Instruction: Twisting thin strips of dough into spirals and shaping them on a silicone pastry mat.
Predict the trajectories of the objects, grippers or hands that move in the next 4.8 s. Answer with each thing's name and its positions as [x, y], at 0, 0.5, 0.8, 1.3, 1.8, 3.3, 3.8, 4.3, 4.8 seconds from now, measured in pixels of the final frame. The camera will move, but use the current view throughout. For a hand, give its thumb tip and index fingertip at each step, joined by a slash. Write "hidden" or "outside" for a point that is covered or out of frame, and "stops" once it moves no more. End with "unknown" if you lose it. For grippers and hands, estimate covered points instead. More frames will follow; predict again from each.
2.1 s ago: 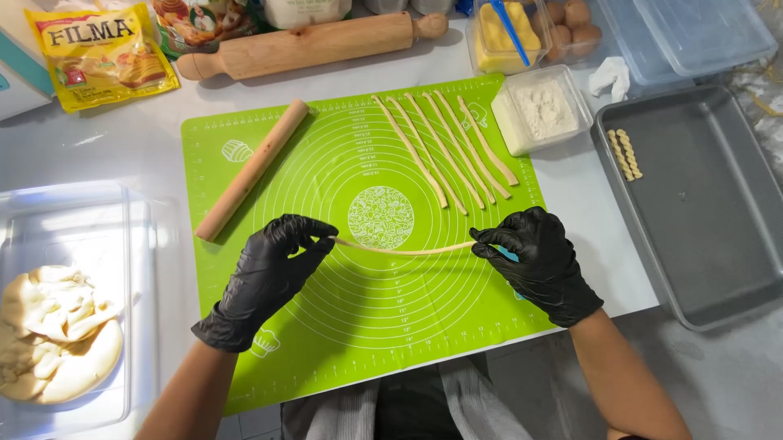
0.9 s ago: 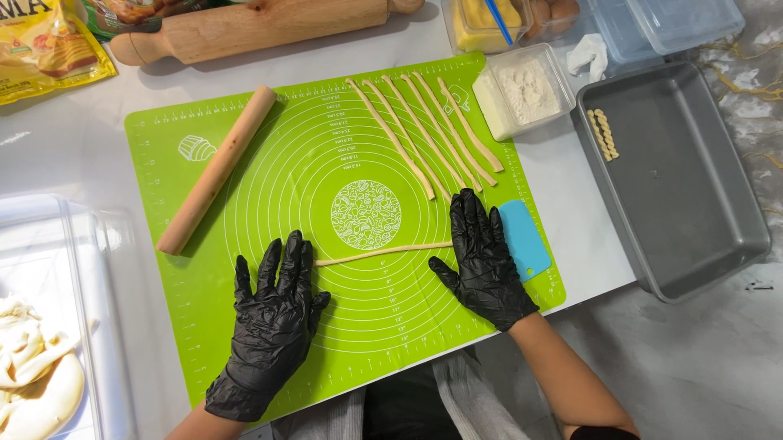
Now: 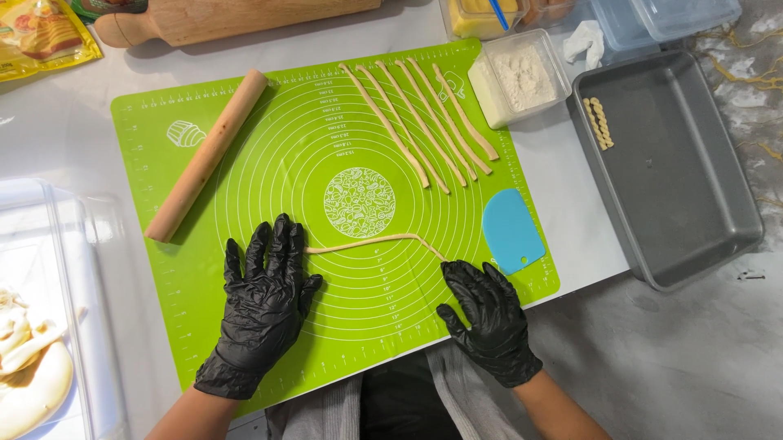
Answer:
thin dough strip: [382, 238] [376, 240] [372, 243] [374, 254] [379, 272] [369, 233] [368, 235] [366, 241] [366, 254]
left hand: [316, 275]/[298, 228] [317, 276]/[299, 228] [313, 271]/[298, 226] [315, 273]/[300, 228] [307, 253]/[308, 237] [292, 231]/[276, 219] [283, 246]/[279, 211] [291, 239]/[287, 195] [290, 210]/[298, 178]
right hand: [439, 300]/[447, 271] [408, 298]/[422, 237] [424, 349]/[421, 296] [424, 329]/[433, 279] [446, 320]/[452, 293] [430, 234]/[443, 207] [447, 289]/[445, 266] [425, 294]/[436, 241] [441, 312]/[435, 288]

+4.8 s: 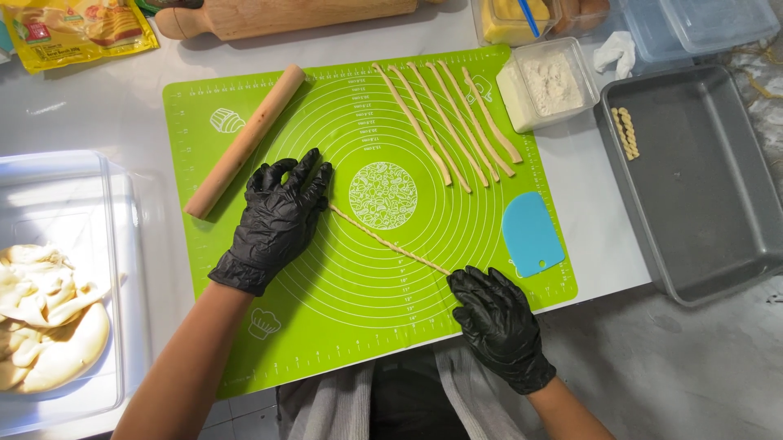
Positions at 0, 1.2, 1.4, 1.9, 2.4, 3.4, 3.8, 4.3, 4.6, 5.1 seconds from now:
thin dough strip: [388, 244] [381, 247] [382, 249] [403, 213] [399, 217] [394, 229] [395, 229] [397, 235] [396, 236] [394, 244]
left hand: [318, 198]/[328, 167] [323, 186]/[327, 181] [308, 191]/[318, 190] [310, 209]/[314, 199] [319, 200]/[321, 183] stops
right hand: [457, 306]/[453, 282] [447, 300]/[452, 288] [452, 292]/[454, 283] [479, 217]/[497, 195] [482, 261]/[478, 232] [468, 279]/[472, 255] [472, 266]/[470, 244] [470, 278]/[478, 255] [468, 285]/[472, 261] [467, 292]/[473, 280]

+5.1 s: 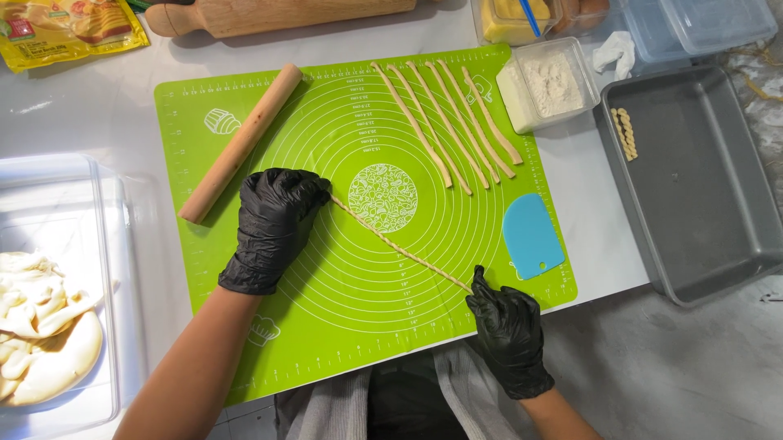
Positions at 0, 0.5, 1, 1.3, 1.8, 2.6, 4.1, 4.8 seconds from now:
thin dough strip: [398, 248] [396, 249] [392, 266] [392, 267] [396, 268] [454, 255] [440, 255] [439, 256]
left hand: [326, 189]/[326, 183] [328, 186]/[330, 177] [300, 199]/[330, 194] [330, 201]/[338, 195] [326, 208]/[335, 207] [444, 240]/[420, 230] [417, 241]/[427, 245] [421, 258]/[427, 241]
right hand: [471, 295]/[477, 283] [462, 307]/[468, 289] [469, 303]/[474, 281] [465, 310]/[466, 297] [483, 304]/[488, 290] [491, 253]/[494, 241] [471, 263]/[461, 228] [471, 257]/[468, 230]

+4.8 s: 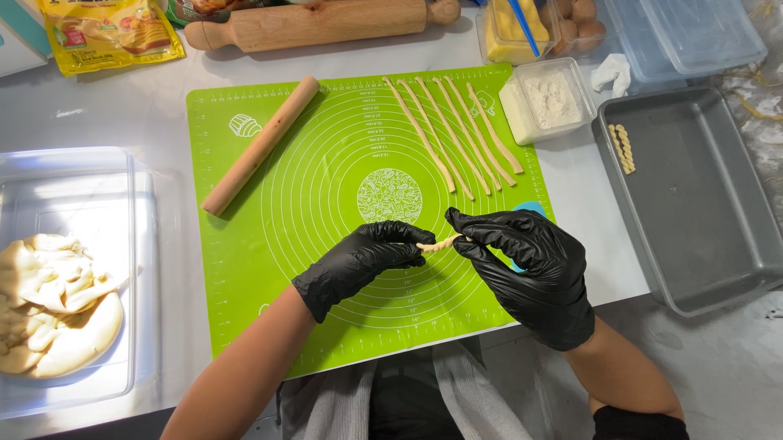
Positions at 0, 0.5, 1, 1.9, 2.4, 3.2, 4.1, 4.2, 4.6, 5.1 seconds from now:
thin dough strip: [439, 244] [441, 239] [438, 236] [432, 235] [420, 246] [423, 246] [426, 245] [426, 243] [435, 245] [438, 248]
blue plastic dough scraper: [531, 210] [531, 210] [531, 210] [531, 210] [531, 210] [531, 210] [531, 210] [531, 210] [549, 219] [545, 223]
left hand: [424, 250]/[430, 236] [415, 234]/[420, 219] [417, 243]/[421, 228] [414, 235]/[414, 212] [399, 239]/[405, 231] [390, 243]/[397, 229] [399, 247]/[404, 229] [401, 246]/[404, 224] [419, 249]/[421, 223] [432, 256]/[443, 232]
right hand: [468, 241]/[465, 215] [466, 236]/[467, 222] [460, 255]/[468, 223] [467, 234]/[456, 230] [443, 246]/[449, 229] [444, 253]/[462, 226] [453, 251]/[467, 237] [443, 268]/[465, 235] [502, 257]/[572, 227] [508, 254]/[572, 227]

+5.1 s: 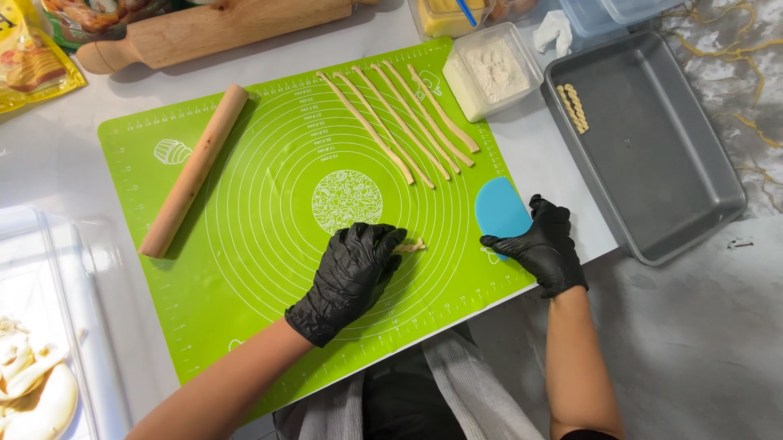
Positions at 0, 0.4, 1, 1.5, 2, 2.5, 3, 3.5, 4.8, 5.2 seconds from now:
thin dough strip: [405, 248] [402, 248] [401, 248] [402, 248] [405, 249] hidden hidden hidden [380, 251] [381, 251]
blue plastic dough scraper: [503, 214] [508, 205] [505, 201] [510, 201] [501, 218] [426, 242] [418, 229] [421, 235] [505, 218] [505, 218]
left hand: [400, 257]/[407, 231] [389, 259]/[396, 229] [386, 254]/[392, 228] [387, 254]/[391, 227] [392, 259]/[398, 228] [381, 254]/[397, 226] [379, 253]/[397, 226] [382, 250]/[398, 223] [358, 260]/[349, 252] [366, 252]/[353, 234]
right hand: [476, 241]/[536, 200] [489, 230]/[536, 197] [492, 235]/[531, 190] [505, 236]/[544, 200] [503, 239]/[523, 195] [427, 274]/[446, 238] [415, 264]/[428, 225] [418, 271]/[433, 229] [398, 245]/[405, 218] [385, 248]/[403, 220]

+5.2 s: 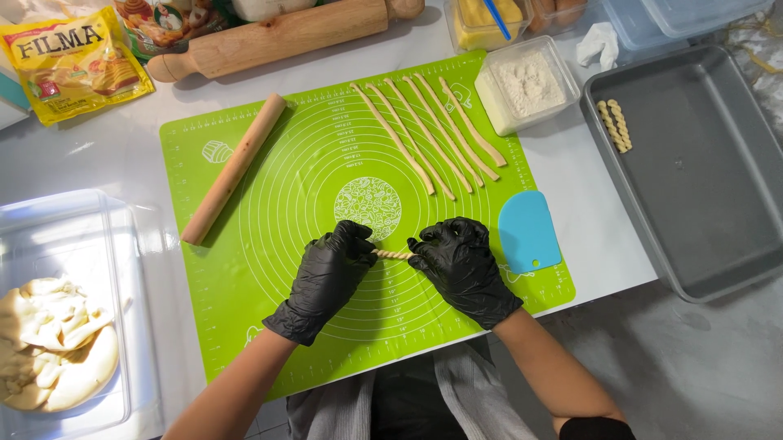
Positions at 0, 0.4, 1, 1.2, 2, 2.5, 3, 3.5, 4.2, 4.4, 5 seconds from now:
thin dough strip: [393, 254] [409, 245] [640, 138] [646, 122] [622, 122] [620, 123] [633, 125] stops
left hand: [378, 255]/[368, 236] [395, 247]/[391, 217] [627, 124]/[636, 104] [641, 98]/[645, 87] [618, 96]/[612, 86] [612, 88]/[610, 85] [632, 102]/[651, 85] [422, 262]/[428, 247] [83, 322]/[60, 312] [66, 332]/[74, 307] [83, 271]/[54, 233]
right hand: [396, 252]/[416, 226] [423, 259]/[434, 239] [659, 157]/[663, 150] [663, 136]/[669, 128] [646, 138]/[658, 123] [643, 142]/[657, 123] [647, 140]/[663, 116] [612, 199]/[612, 177] [507, 228]/[502, 208] [484, 229]/[480, 208] [440, 215]/[442, 192]

